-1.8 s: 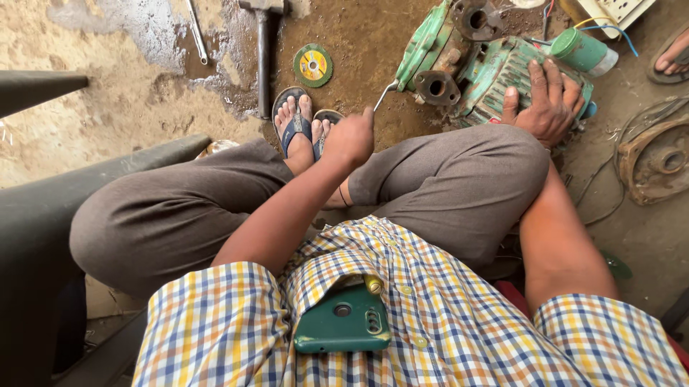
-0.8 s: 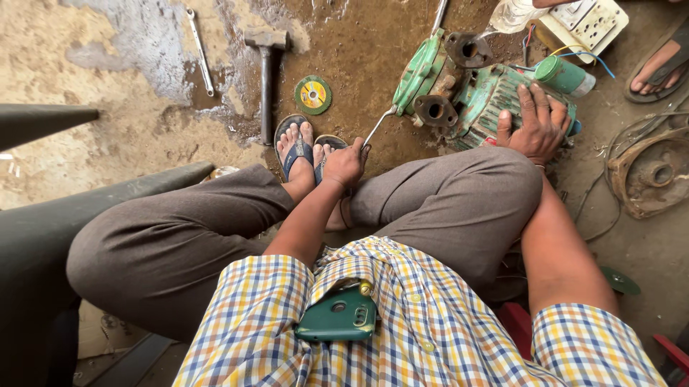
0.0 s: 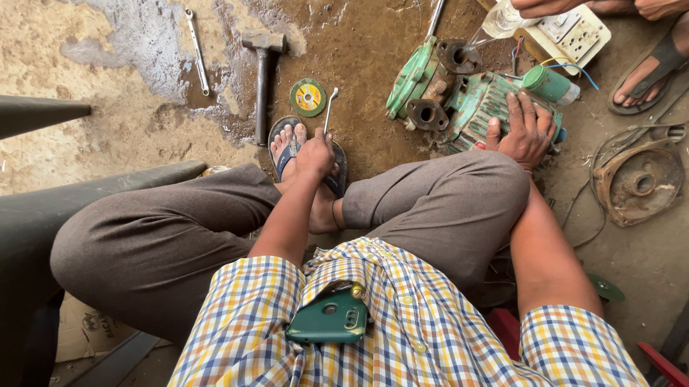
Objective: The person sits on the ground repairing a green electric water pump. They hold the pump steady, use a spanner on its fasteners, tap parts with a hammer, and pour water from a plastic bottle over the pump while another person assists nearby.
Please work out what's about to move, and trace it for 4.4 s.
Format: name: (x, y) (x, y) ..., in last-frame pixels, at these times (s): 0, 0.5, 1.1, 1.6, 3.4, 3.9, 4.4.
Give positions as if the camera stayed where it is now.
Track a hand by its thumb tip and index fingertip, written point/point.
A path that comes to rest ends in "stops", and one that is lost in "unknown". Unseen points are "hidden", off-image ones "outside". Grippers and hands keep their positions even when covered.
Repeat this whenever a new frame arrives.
left hand: (332, 130)/(324, 133) (336, 131)/(327, 134) (337, 135)/(328, 135) (338, 135)/(329, 136) outside unknown
right hand: (491, 119)/(510, 93) (493, 119)/(511, 95) (492, 120)/(511, 93) (494, 119)/(511, 94) (440, 69)/(465, 77) (454, 62)/(465, 81) (450, 59)/(480, 70)

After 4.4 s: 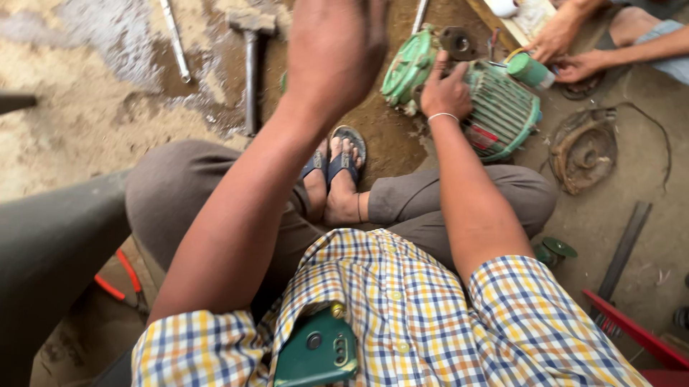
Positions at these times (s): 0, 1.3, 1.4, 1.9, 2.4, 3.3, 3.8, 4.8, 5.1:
small silver ring spanner: hidden outside outside (364, 8) (374, 7) (376, 11) (378, 11) (342, 13) (356, 31)
left hand: outside (368, 2)/outside (373, 2)/outside (379, 11)/(372, 5) (386, 12)/(376, 7) (387, 16)/(377, 8) (389, 15)/(378, 14) (341, 34)/(331, 35) (344, 51)/(342, 46)
right hand: (440, 47)/(463, 58) (441, 47)/(476, 59) (440, 48)/(475, 60) (441, 49)/(494, 38) (438, 49)/(491, 33) (436, 48)/(487, 32) (428, 47)/(482, 26) (415, 52)/(450, 16) (440, 49)/(475, 23)

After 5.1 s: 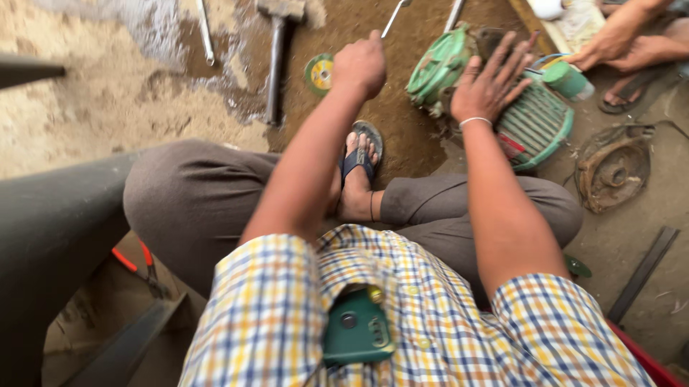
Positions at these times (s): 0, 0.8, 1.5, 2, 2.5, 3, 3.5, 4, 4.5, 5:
small silver ring spanner: (390, 24) (394, 90) (369, 65) (389, 50) (402, 59) (389, 85) (400, 99) (394, 104) (394, 107) (391, 109)
left hand: (375, 44)/(373, 38) (387, 111)/(388, 107) (367, 94)/(366, 88) (383, 70)/(383, 67) (394, 72)/(395, 77) (381, 101)/(382, 99) (397, 117)/(397, 113) (384, 126)/(392, 101) (382, 123)/(385, 113) (377, 135)/(385, 107)
right hand: (476, 50)/(518, 25) (456, 49)/(498, 16) (450, 38)/(498, 3) (467, 64)/(506, 32) (470, 72)/(509, 40) (471, 67)/(510, 35) (467, 60)/(506, 31) (459, 60)/(497, 31) (456, 63)/(493, 35) (454, 71)/(493, 43)

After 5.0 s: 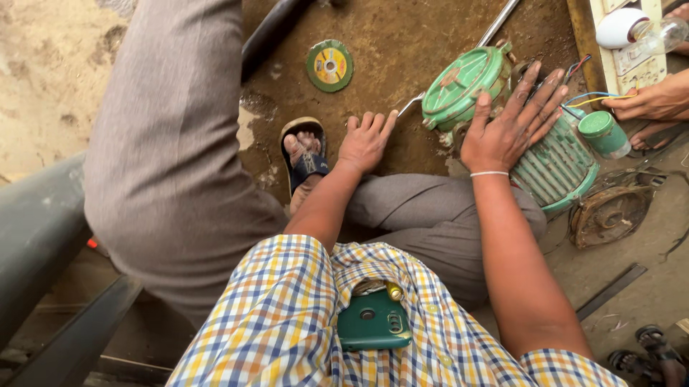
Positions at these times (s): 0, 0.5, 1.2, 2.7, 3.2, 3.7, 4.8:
small silver ring spanner: (403, 110) (406, 110) (446, 44) (451, 63) (445, 71) (403, 45) (407, 113)
left hand: (381, 135)/(397, 105) (384, 131)/(399, 103) (429, 78)/(439, 41) (439, 72)/(439, 57) (435, 72)/(433, 63) (398, 77)/(389, 71) (380, 141)/(373, 147)
right hand: (484, 92)/(539, 67) (489, 91)/(548, 64) (493, 87)/(561, 62) (470, 86)/(527, 60) (471, 101)/(527, 74) (486, 85)/(547, 68) (474, 76)/(521, 41)

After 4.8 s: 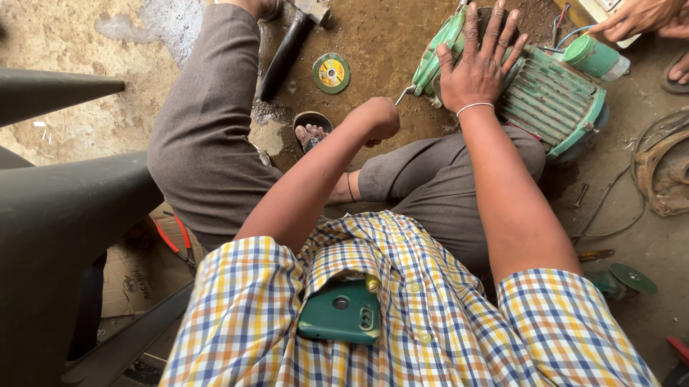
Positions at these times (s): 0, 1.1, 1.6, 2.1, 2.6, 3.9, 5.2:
small silver ring spanner: (401, 98) (392, 112) (397, 111) (411, 117) (422, 64) (427, 61) (421, 72)
left hand: (382, 126)/(379, 135) (382, 134)/(377, 131) (384, 133)/(383, 128) (397, 140)/(396, 136) (416, 87)/(416, 68) (423, 69)/(424, 71) (413, 84)/(409, 86)
right hand: (440, 44)/(474, 5) (435, 49)/(464, 13) (442, 47)/(472, 9) (466, 50)/(506, 13) (476, 64)/(516, 28) (445, 59)/(484, 22) (440, 69)/(480, 31)

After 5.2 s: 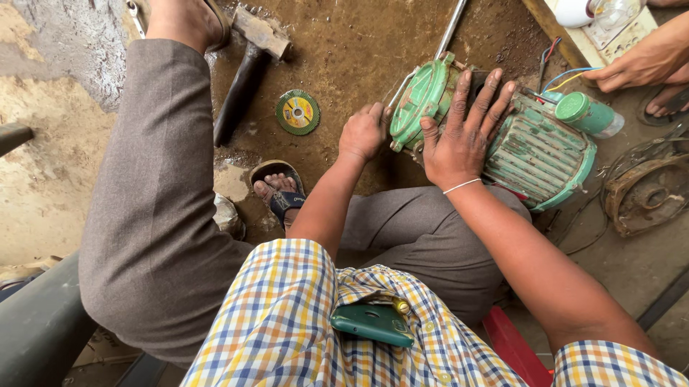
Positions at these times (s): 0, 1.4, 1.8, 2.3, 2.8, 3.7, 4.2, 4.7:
small silver ring spanner: (397, 94) (361, 65) (416, 63) (422, 62) (419, 63) (417, 67) (411, 68) (412, 73)
left hand: (389, 109)/(384, 108) (366, 96)/(363, 73) (412, 86)/(412, 64) (421, 84)/(422, 66) (415, 84)/(418, 56) (409, 93)/(413, 60) (404, 86)/(398, 85) (396, 83)/(391, 84)
right hand: (424, 117)/(468, 72) (440, 100)/(498, 60) (460, 83)/(531, 64) (445, 84)/(518, 55) (440, 84)/(513, 55) (438, 85)/(508, 56) (426, 93)/(482, 55) (425, 99)/(478, 63)

